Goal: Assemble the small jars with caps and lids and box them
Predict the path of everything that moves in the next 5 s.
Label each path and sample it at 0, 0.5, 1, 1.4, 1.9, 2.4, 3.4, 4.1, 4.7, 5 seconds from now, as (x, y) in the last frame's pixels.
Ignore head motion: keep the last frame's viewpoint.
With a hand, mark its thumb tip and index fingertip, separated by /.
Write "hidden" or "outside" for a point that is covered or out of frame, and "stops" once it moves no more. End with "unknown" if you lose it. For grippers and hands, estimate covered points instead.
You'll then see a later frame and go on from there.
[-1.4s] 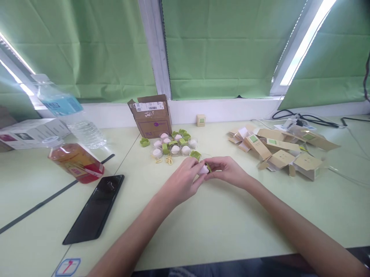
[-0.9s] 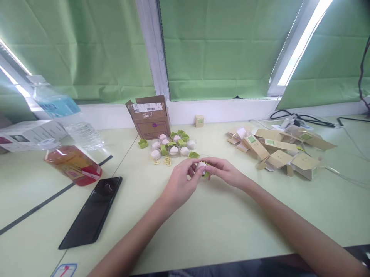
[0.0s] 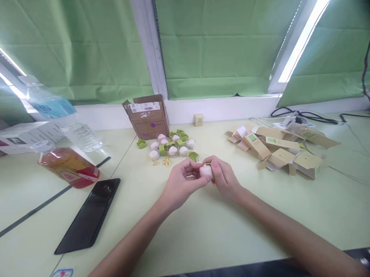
small pale pink jar: (205, 172) (204, 172) (200, 173) (207, 170) (211, 175) (194, 162) (196, 165) (204, 163) (207, 163) (206, 167)
green plastic lid: (212, 173) (206, 165) (202, 168) (213, 175) (219, 178) (204, 164) (205, 169) (209, 168) (200, 169) (198, 170)
left hand: (213, 177)/(203, 171) (212, 176)/(208, 173) (207, 180)/(203, 177) (207, 169)/(207, 177) (214, 184)/(222, 169) (200, 165)/(198, 155) (198, 165)/(200, 171) (204, 167)/(201, 163) (205, 175)/(207, 161) (206, 177)/(205, 164)
right hand: (212, 161)/(204, 168) (209, 162)/(202, 168) (203, 165)/(200, 172) (209, 157)/(205, 169) (208, 158)/(206, 176) (199, 168)/(195, 157) (197, 176)/(200, 169) (201, 176)/(201, 164) (202, 162)/(194, 157) (202, 166)/(194, 160)

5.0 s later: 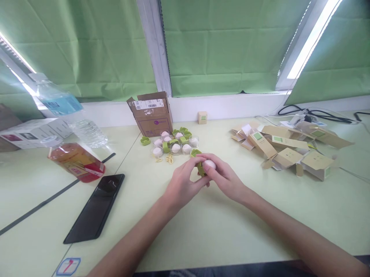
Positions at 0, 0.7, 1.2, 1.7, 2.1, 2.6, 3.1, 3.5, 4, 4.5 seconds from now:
left hand: (209, 175)/(208, 162) (207, 176)/(205, 165) (208, 174)/(202, 160) (209, 177)/(204, 161) (207, 174)/(204, 160) (204, 169)/(206, 159) (206, 166)/(201, 161) (209, 169)/(201, 159) (208, 170)/(203, 163) (208, 166)/(205, 159)
right hand: (205, 164)/(196, 158) (204, 174)/(195, 159) (205, 173)/(200, 159) (206, 173)/(200, 164) (204, 175)/(200, 168) (206, 173)/(202, 163) (207, 171)/(201, 162) (203, 178)/(205, 171) (205, 178)/(208, 166) (206, 168)/(204, 170)

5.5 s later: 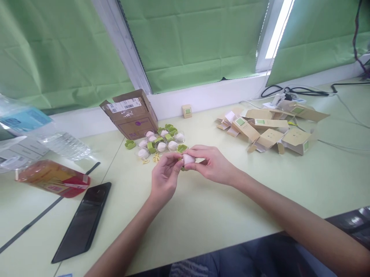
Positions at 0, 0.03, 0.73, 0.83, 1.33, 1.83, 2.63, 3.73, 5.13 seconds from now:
small pale pink jar: (189, 160) (189, 161) (188, 158) (188, 159) (181, 154) (182, 152) (178, 151) hidden hidden
green plastic lid: (183, 165) (183, 165) (182, 160) (182, 159) (181, 161) (177, 156) (173, 154) (176, 153) (184, 163)
clear plastic cover: hidden hidden hidden hidden hidden hidden (188, 157) (188, 157) (186, 170)
left hand: (184, 163)/(181, 159) (184, 163)/(182, 159) (187, 167)/(181, 159) (185, 166)/(180, 160) (178, 157)/(177, 148) (182, 161)/(179, 147) (178, 157)/(173, 145) (180, 157)/(174, 150) (189, 169)/(188, 159)
right hand: (185, 166)/(177, 161) (186, 166)/(177, 161) (189, 164)/(176, 155) (189, 165)/(176, 155) (186, 166)/(180, 144) (184, 165)/(180, 140) (188, 163)/(182, 168) (192, 161)/(193, 141) (189, 174)/(183, 146)

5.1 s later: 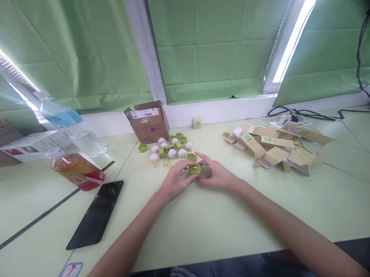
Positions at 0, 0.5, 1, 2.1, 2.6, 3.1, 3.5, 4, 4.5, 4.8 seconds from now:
green plastic lid: (195, 169) (195, 169) (198, 172) (193, 170) (189, 166) hidden hidden hidden (187, 166) (187, 166)
small tan carton with green label: (253, 145) (253, 145) (253, 145) (244, 139) (244, 136) (196, 153) (189, 158) (191, 161) (208, 161) (207, 160)
left hand: (198, 175)/(198, 166) (199, 174)/(197, 164) (196, 169)/(198, 170) (199, 177)/(195, 166) (194, 172)/(192, 163) (191, 163)/(183, 148) (195, 164)/(183, 146) (180, 152)/(187, 149) (197, 160)/(207, 174) (204, 175)/(194, 163)
right hand: (198, 180)/(194, 153) (198, 179)/(193, 155) (193, 178)/(190, 166) (237, 137)/(238, 133) (247, 137)/(248, 142) (203, 159)/(199, 150) (195, 171)/(196, 152) (203, 169)/(196, 149) (207, 163)/(199, 147) (206, 159)/(201, 146)

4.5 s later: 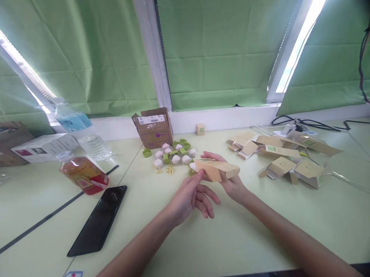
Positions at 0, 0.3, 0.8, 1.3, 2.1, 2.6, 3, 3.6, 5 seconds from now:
small tan carton with green label: (215, 169) (214, 168) (213, 174) (205, 172) (196, 163) (207, 169) (208, 178) (206, 179) (203, 169)
left hand: (203, 168)/(213, 183) (210, 184)/(200, 171) (205, 180)/(206, 168) (202, 178)/(201, 163) (200, 171)/(195, 164) (191, 173)/(194, 158) (201, 177)/(198, 158) (205, 181)/(197, 158) (202, 180)/(199, 166)
right hand: (214, 172)/(205, 154) (212, 167)/(207, 154) (209, 176)/(202, 154) (206, 175)/(199, 157) (202, 180)/(204, 154) (206, 179)/(207, 153) (204, 183)/(199, 160) (207, 179)/(198, 162) (201, 181)/(197, 161)

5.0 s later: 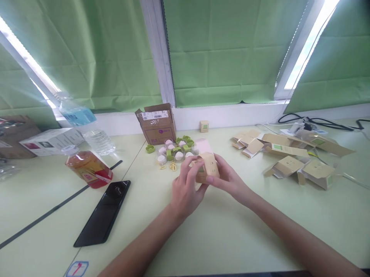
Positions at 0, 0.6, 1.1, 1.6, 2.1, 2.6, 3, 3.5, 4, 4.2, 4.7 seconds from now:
green plastic lid: (199, 173) (199, 173) (199, 173) (199, 173) (199, 173) (197, 170) (211, 171) (208, 167) (203, 161) (205, 160) (205, 168)
left hand: (206, 176)/(203, 162) (216, 185)/(213, 164) (208, 174)/(203, 162) (206, 173)/(202, 169) (201, 170)/(199, 162) (200, 177)/(195, 164) (216, 181)/(210, 165) (208, 174)/(207, 162) (201, 168)/(200, 159) (203, 169)/(202, 155) (205, 172)/(207, 166)
right hand: (206, 178)/(201, 157) (209, 176)/(206, 157) (208, 178)/(206, 162) (213, 176)/(205, 159) (208, 172)/(210, 158) (211, 171)/(211, 158) (210, 176)/(208, 164) (206, 177)/(205, 164) (203, 178)/(203, 166) stops

